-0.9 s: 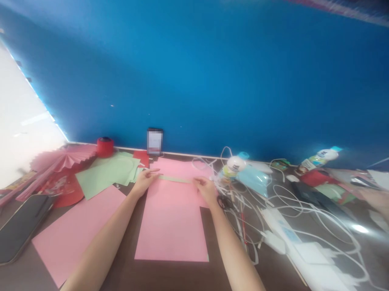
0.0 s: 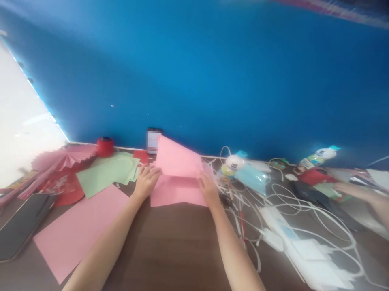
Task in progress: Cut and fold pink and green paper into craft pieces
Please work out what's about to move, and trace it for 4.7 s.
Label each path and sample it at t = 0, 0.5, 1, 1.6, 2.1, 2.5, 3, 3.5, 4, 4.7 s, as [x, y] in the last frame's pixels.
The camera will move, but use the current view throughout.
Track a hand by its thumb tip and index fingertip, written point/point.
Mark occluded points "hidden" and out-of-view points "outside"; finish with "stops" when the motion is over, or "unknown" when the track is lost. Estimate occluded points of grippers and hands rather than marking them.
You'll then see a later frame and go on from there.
pink paper sheet with green backing and folded edge: [177, 161] [174, 167] [171, 171] [172, 173] stops
left hand: [157, 174]/[162, 174] [158, 183]/[164, 180] [162, 185]/[168, 182] [165, 185]/[164, 188] [161, 180]/[158, 183] [162, 181]/[158, 183] [162, 182]/[159, 183] [162, 183]/[165, 179] [165, 196]/[167, 185] [159, 192]/[165, 189]
right hand: [200, 179]/[197, 174] [187, 185]/[181, 183] [188, 187]/[181, 184] [184, 188]/[183, 192] [185, 184]/[189, 190] [184, 184]/[188, 189] [184, 185]/[184, 182] [170, 196]/[170, 184] [182, 199]/[182, 187] [186, 195]/[184, 190]

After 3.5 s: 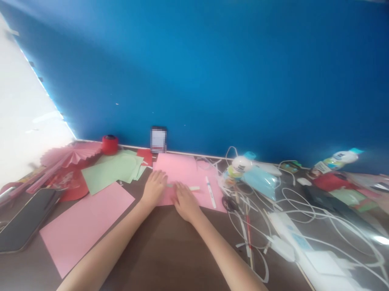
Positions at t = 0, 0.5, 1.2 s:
left hand: [165, 183]/[168, 178] [168, 196]/[170, 185] [162, 192]/[168, 188]
right hand: [173, 196]/[173, 184] [185, 200]/[186, 188] [190, 196]/[187, 191]

